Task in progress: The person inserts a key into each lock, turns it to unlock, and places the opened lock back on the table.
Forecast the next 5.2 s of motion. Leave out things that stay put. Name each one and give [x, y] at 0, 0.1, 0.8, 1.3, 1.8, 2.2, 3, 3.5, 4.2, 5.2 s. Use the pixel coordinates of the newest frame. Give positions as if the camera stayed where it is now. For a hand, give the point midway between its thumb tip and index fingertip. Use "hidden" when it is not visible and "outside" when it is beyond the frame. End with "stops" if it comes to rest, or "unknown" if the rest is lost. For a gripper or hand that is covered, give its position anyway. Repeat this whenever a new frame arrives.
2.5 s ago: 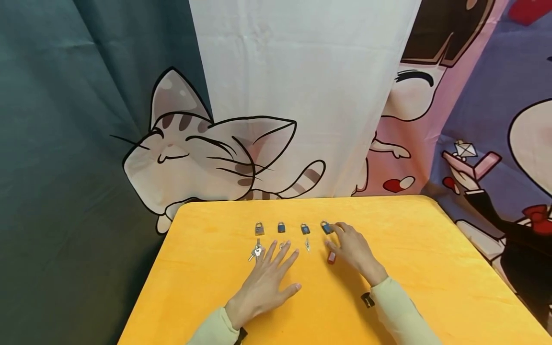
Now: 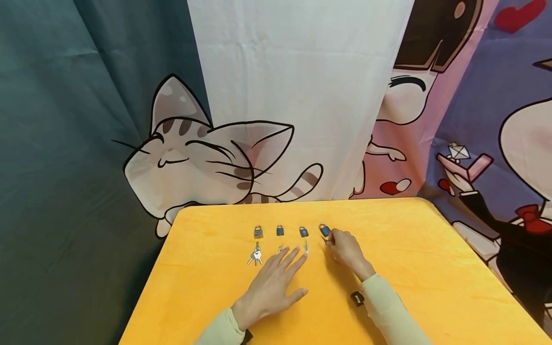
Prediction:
key with red tag: [327, 242] [327, 242] [323, 225] [321, 225] [317, 235] [313, 242] [315, 251] [311, 253] [318, 245] [345, 245]
left hand: [308, 273] [308, 271] [305, 257] [299, 247] [302, 240] [305, 242] [304, 246] [306, 247] [310, 241] [324, 224]
right hand: [330, 244] [329, 243] [327, 231] [327, 232] [322, 241] [319, 248] [314, 252] [306, 256] [322, 257] [346, 255]

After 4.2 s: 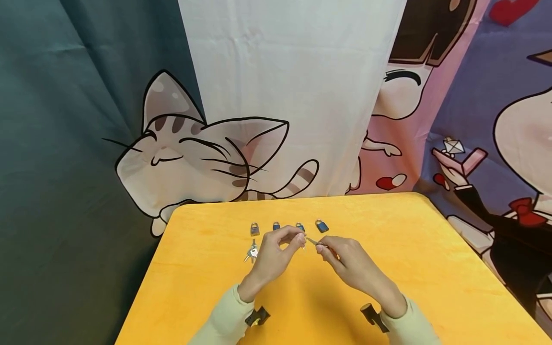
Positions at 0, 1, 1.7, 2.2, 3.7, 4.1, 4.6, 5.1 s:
large blue padlock: [322, 226] [322, 226] [323, 225] [323, 225] [323, 215] [320, 207] [316, 208] [301, 214]
key with red tag: [314, 242] [340, 242] [340, 245] [343, 248] [346, 249] [342, 246] [333, 236] [325, 235]
left hand: [306, 238] [320, 221] [324, 220] [326, 223] [329, 218] [327, 208] [324, 209] [308, 214]
right hand: [318, 254] [342, 252] [341, 255] [344, 258] [346, 260] [342, 256] [334, 246] [326, 243]

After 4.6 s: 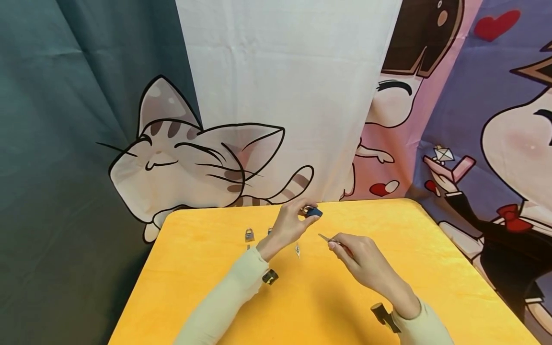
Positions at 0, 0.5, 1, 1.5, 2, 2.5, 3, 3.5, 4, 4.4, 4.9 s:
large blue padlock: [312, 212] [298, 218] [283, 225] [274, 231] [276, 234] [280, 236] [283, 238] [285, 241] stops
key with red tag: [329, 241] [320, 240] [313, 236] [304, 242] [297, 243] [297, 244] [299, 245] [299, 247] stops
left hand: [319, 213] [304, 219] [288, 226] [277, 233] [279, 235] [284, 240] [287, 241] [289, 243] stops
right hand: [330, 251] [322, 247] [315, 246] [305, 250] [300, 251] [300, 252] [298, 252] [300, 254] [300, 257] stops

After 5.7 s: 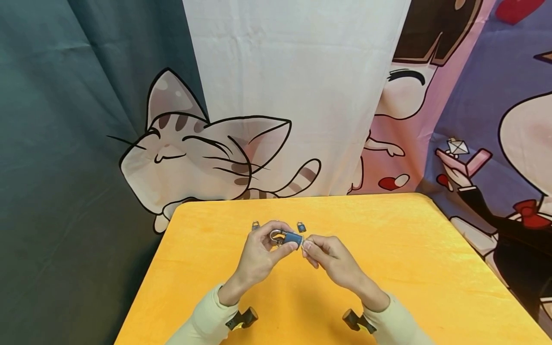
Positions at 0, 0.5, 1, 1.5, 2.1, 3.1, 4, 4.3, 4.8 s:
right hand: [305, 253] [304, 252] [304, 252] [302, 252] [297, 257] [303, 245] [292, 254] [293, 254] [296, 251]

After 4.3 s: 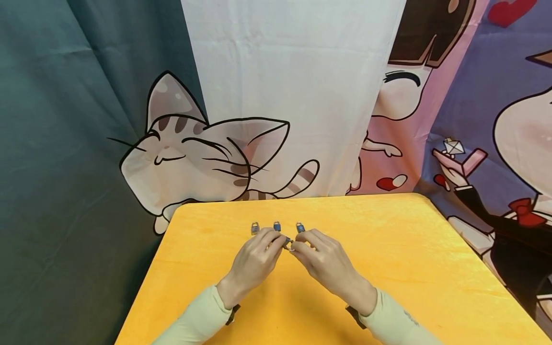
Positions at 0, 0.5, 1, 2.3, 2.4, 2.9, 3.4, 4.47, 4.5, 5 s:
large blue padlock: [287, 242] [289, 241] [291, 238] [303, 233] [302, 229] [308, 224] [317, 222] [324, 227] stops
key with red tag: hidden hidden hidden hidden hidden hidden [313, 238] [324, 241] stops
left hand: [284, 243] [285, 244] [287, 244] [298, 236] [299, 233] [311, 228] [321, 227] [324, 227] [324, 227] [328, 218]
right hand: [291, 253] [294, 249] [298, 246] [324, 234] [328, 234] [331, 243] [329, 267] [331, 274] [331, 274] [326, 271]

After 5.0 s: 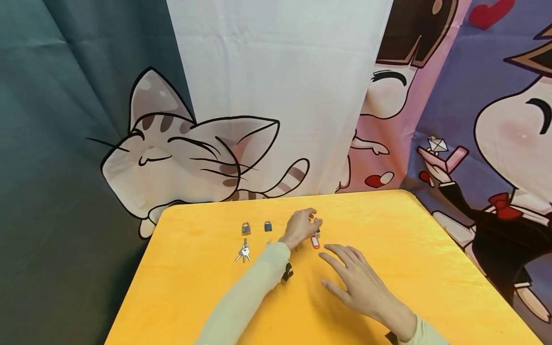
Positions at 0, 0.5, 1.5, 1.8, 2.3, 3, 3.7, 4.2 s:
left hand: [319, 217] [314, 219] [286, 241] [283, 246] [281, 253] [283, 259] stops
right hand: [319, 270] [318, 258] [305, 228] [301, 226] [298, 228] [293, 239] [294, 244] [294, 244]

